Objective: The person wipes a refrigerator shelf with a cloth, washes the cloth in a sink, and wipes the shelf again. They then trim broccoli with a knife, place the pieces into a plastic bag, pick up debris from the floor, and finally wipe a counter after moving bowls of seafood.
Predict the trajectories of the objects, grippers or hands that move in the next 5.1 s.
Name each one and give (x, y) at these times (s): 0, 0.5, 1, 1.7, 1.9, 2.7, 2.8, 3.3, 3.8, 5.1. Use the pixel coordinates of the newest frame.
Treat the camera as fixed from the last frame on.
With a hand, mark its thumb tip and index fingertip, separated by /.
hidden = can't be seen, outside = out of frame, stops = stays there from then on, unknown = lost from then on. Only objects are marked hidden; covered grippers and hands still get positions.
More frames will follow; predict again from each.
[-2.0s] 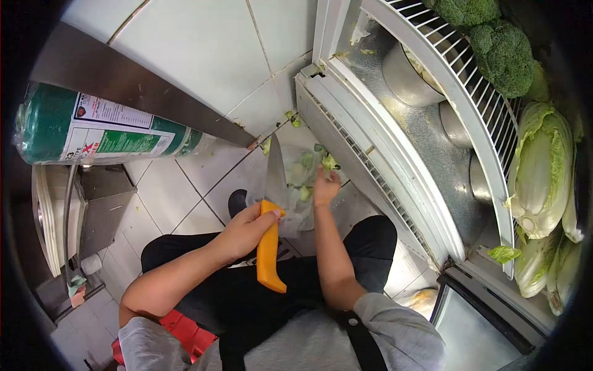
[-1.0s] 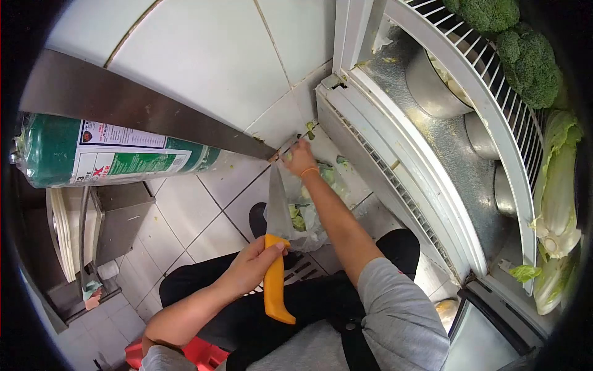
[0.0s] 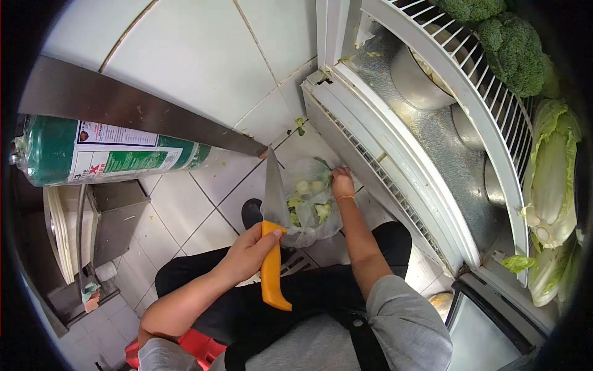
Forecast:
knife with yellow handle: (272, 229) (274, 229) (271, 230) (272, 231) (270, 229) (263, 221) (265, 220) (264, 223) (290, 224) outside
clear plastic bag of vegetable scraps: (309, 202) (309, 202) (309, 202) (309, 202) (309, 202) (293, 183) (299, 186) (298, 193) (277, 198) hidden
left hand: (278, 233)/(283, 235) (279, 233)/(282, 238) (277, 234)/(280, 237) (278, 232)/(282, 239) (277, 231)/(278, 240) (269, 224)/(272, 231) (271, 223)/(274, 230) (272, 227)/(276, 230) (299, 227)/(292, 227) outside
right hand: (336, 177)/(332, 170) (315, 187)/(316, 175) (332, 174)/(334, 167) (325, 183)/(324, 182) (304, 169)/(305, 167) (288, 225)/(290, 208) (292, 235)/(298, 207) (309, 213)/(316, 187) (315, 198)/(313, 178) unknown

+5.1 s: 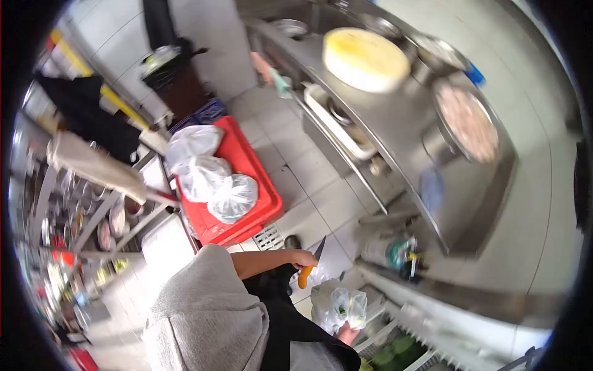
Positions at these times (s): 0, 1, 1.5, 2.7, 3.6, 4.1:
knife with yellow handle: (312, 262) (222, 184) (201, 178) (447, 133) (508, 227) (508, 227)
clear plastic bag of vegetable scraps: (339, 308) (259, 45) (148, 36) hidden hidden hidden
left hand: (317, 264)/(310, 268) (218, 170)/(226, 173) (192, 158)/(200, 160) (312, 21)/(312, 25) (347, 75)/(347, 82) (335, 220)/(333, 227)
right hand: (344, 321)/(356, 314) (270, 34)/(266, 30) (150, 11)/(157, 12) (447, 127)/(462, 127) (490, 204)/(502, 195) (331, 305)/(337, 303)

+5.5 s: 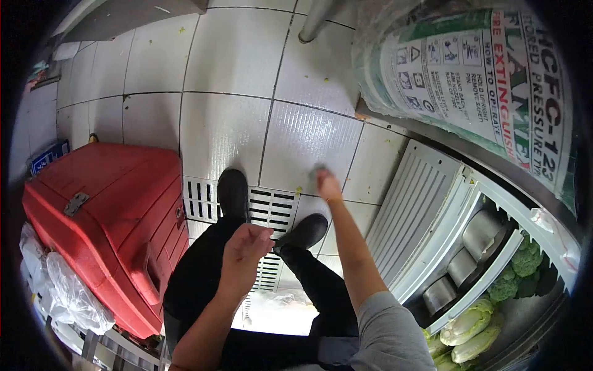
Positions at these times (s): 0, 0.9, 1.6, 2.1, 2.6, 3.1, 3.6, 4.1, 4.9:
dark green leaf scrap: (320, 170) (216, 351) hidden hidden hidden hidden hidden hidden hidden
left hand: (266, 235)/(270, 234) (164, 337)/(193, 331) unknown
right hand: (320, 177)/(320, 173) outside unknown

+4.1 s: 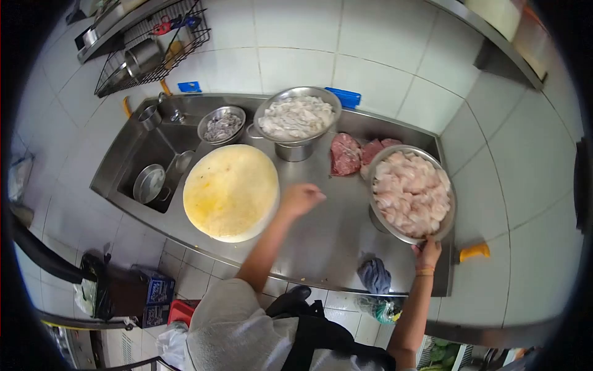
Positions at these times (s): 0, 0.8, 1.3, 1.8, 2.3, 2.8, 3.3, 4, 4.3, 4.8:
small steel pot: (378, 218) (377, 217) (391, 220) (392, 222) (391, 216) (392, 209) (392, 209) (392, 209) (392, 209) hidden
round yellowish cutting board: (231, 193) (268, 201) (328, 205) (330, 205) (327, 200) (313, 199) stops
small steel bowl of squid pieces: (222, 125) (222, 125) (222, 125) (222, 125) (222, 125) (222, 125) (220, 126) (237, 127) stops
blue-grey cloth: (374, 275) (374, 275) (374, 275) (374, 275) (374, 275) (374, 275) (344, 274) (188, 194) (237, 165) (214, 192)
left hand: (315, 199)/(311, 189) (231, 216)/(217, 206) (303, 234)/(281, 213) (314, 232)/(298, 217) (356, 252)/(359, 250) (271, 221)/(268, 211) (210, 137)/(203, 136) (174, 164)/(174, 158) (139, 179)/(140, 176) (180, 119)/(177, 115)
right hand: (428, 233)/(428, 233) (427, 236)/(425, 234) (432, 231)/(429, 230) (431, 230)/(429, 233) (433, 231)/(430, 231) (404, 260)/(404, 257) (332, 276)/(340, 269) (188, 198)/(186, 186) (228, 163)/(237, 159) (202, 191)/(206, 183)

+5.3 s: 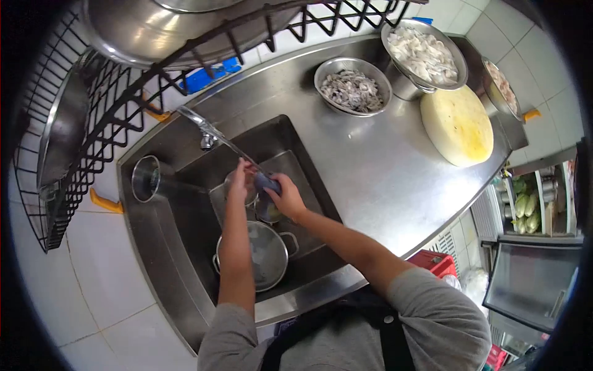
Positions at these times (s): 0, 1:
blue-grey cloth: (267, 183) (244, 160)
left hand: (238, 156)/(250, 161) (230, 144)/(228, 142)
right hand: (271, 192)/(273, 179) (222, 129)/(223, 136)

